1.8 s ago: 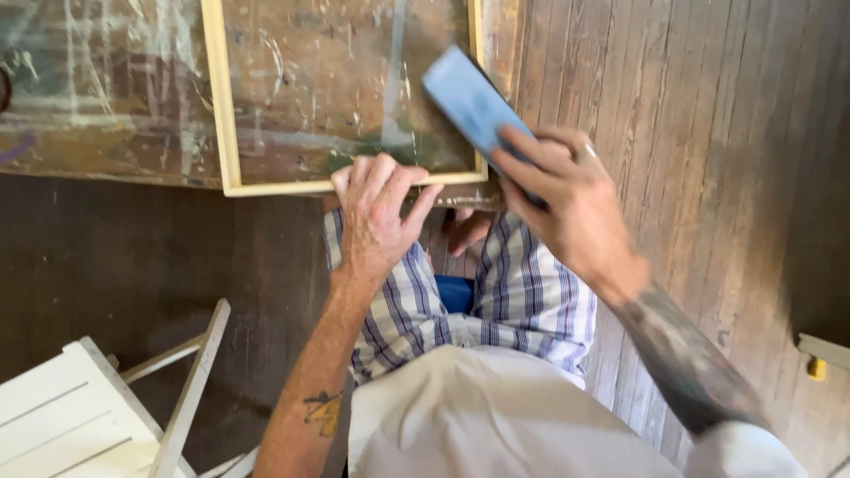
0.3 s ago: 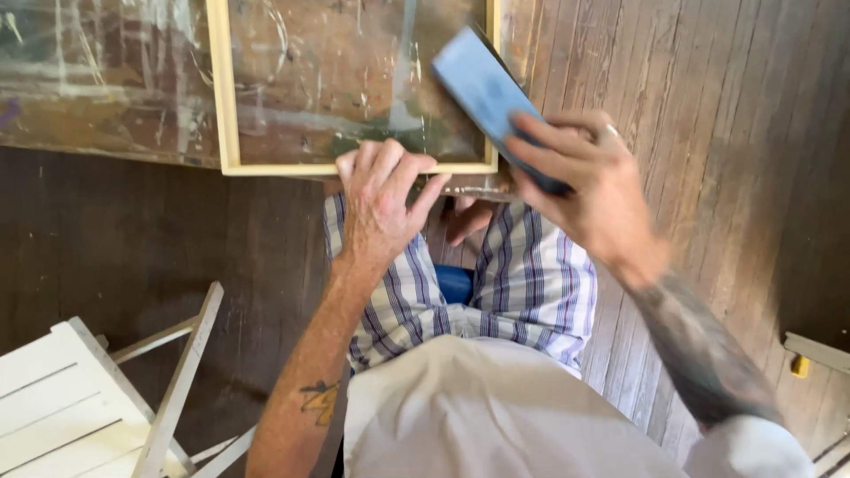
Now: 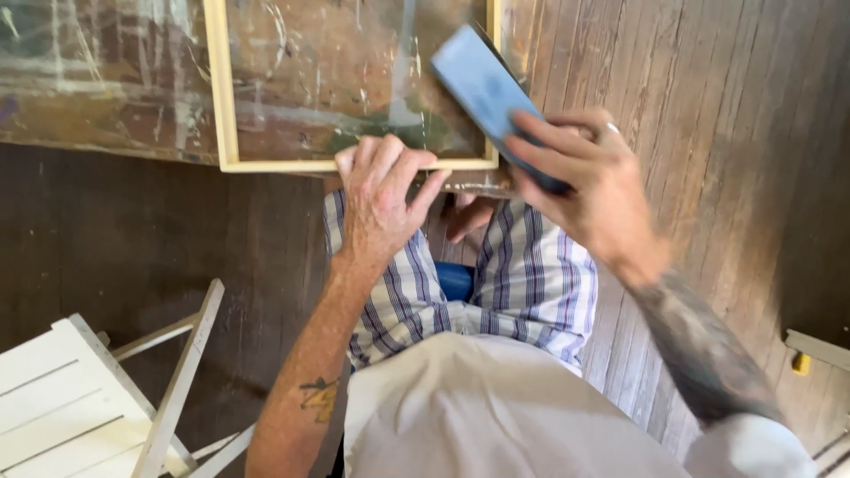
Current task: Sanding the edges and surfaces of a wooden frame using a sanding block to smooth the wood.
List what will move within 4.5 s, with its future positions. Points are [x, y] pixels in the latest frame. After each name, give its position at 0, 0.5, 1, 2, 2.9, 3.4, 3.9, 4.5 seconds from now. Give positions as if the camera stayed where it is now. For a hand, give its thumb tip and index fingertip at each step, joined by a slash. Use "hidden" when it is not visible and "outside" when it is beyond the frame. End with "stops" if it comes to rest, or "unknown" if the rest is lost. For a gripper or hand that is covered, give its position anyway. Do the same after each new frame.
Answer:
light wooden rectangular frame: [355, 53] [354, 45] [354, 49] [353, 47] [363, 53] [361, 34] [377, 8] [340, 57]
blue sanding block: [502, 109] [499, 157] [463, 136] [503, 156] [654, 239] [641, 239] [681, 236] [653, 236]
left hand: [446, 169]/[428, 167] [444, 172]/[418, 165] [445, 173]/[407, 160] [445, 175]/[404, 163] [455, 172]/[491, 163] [469, 166]/[476, 161] [480, 87]/[500, 45] [461, 175]/[481, 158]
right hand: [513, 191]/[512, 155] [513, 217]/[507, 182] [492, 201]/[489, 166] [515, 220]/[511, 190] [660, 264]/[674, 237] [650, 262]/[662, 234] [709, 265]/[679, 219] [677, 261]/[648, 220]

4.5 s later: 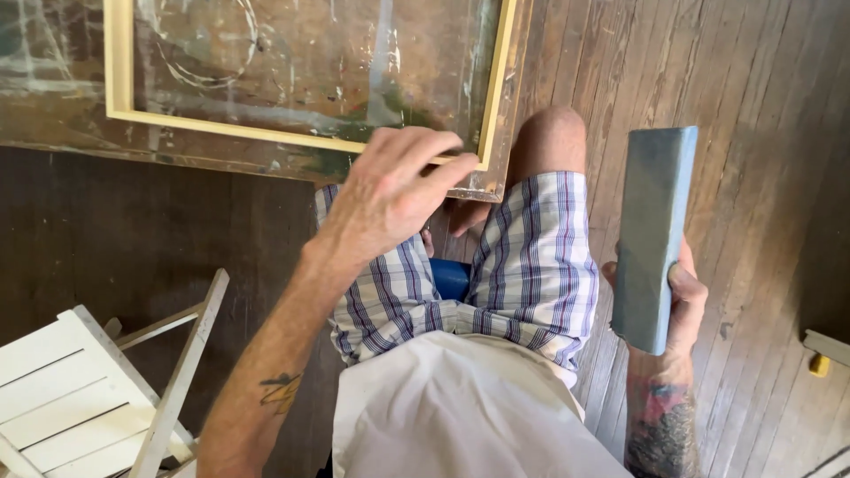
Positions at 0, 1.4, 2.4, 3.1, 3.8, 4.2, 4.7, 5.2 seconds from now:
blue sanding block: [653, 239] [482, 133] [515, 96] [466, 125] [501, 138] [508, 91] [498, 143] [470, 117]
left hand: [446, 172]/[466, 155] [448, 157]/[421, 153] stops
right hand: [677, 268]/[649, 220] [494, 197]/[494, 155] [520, 183]/[523, 142] [496, 194]/[496, 153] [511, 203]/[508, 164] [514, 183]/[516, 139] [513, 205]/[506, 169] [495, 189]/[494, 151]

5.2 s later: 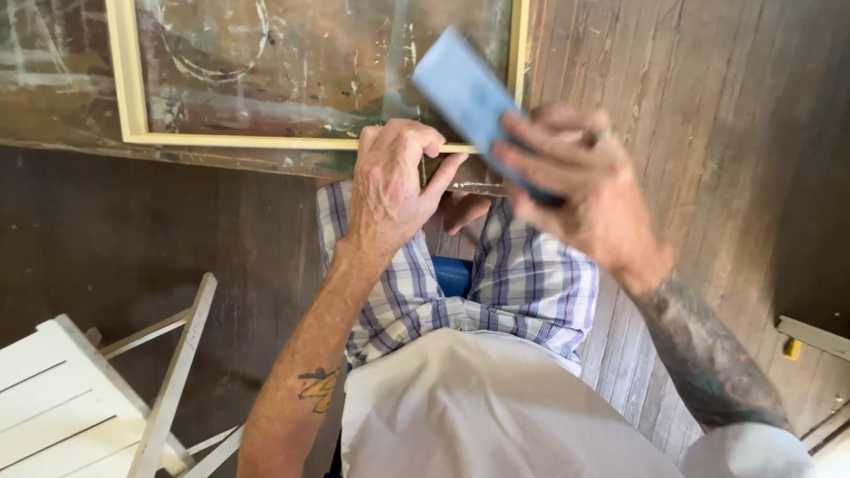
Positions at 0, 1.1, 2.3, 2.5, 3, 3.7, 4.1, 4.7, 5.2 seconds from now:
blue sanding block: [487, 116] [533, 102] [538, 110] [506, 143] [501, 102] [487, 136] [537, 113] [526, 139] [492, 134]
right hand: [513, 186]/[512, 149] [537, 180]/[537, 145] [546, 189]/[544, 152] [527, 206]/[519, 171] [521, 181]/[519, 140] [520, 202]/[516, 160] [536, 185]/[537, 148] [539, 201]/[535, 169] [522, 201]/[522, 158]

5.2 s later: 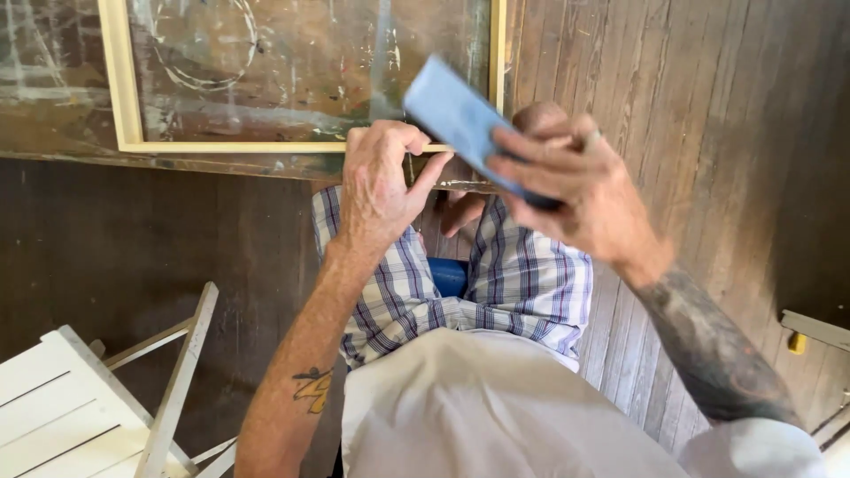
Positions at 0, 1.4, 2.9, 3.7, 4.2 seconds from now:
light wooden rectangular frame: [305, 48] [312, 54] outside [302, 17] [292, 8]
blue sanding block: [479, 133] [666, 242] [619, 161] [508, 53] [501, 39]
left hand: [446, 151]/[420, 148] [462, 159]/[482, 146] [480, 53]/[481, 23] outside outside
right hand: [511, 196]/[509, 155] [680, 264]/[670, 223] [633, 154]/[627, 113] [500, 108]/[502, 38] [497, 91]/[488, 27]

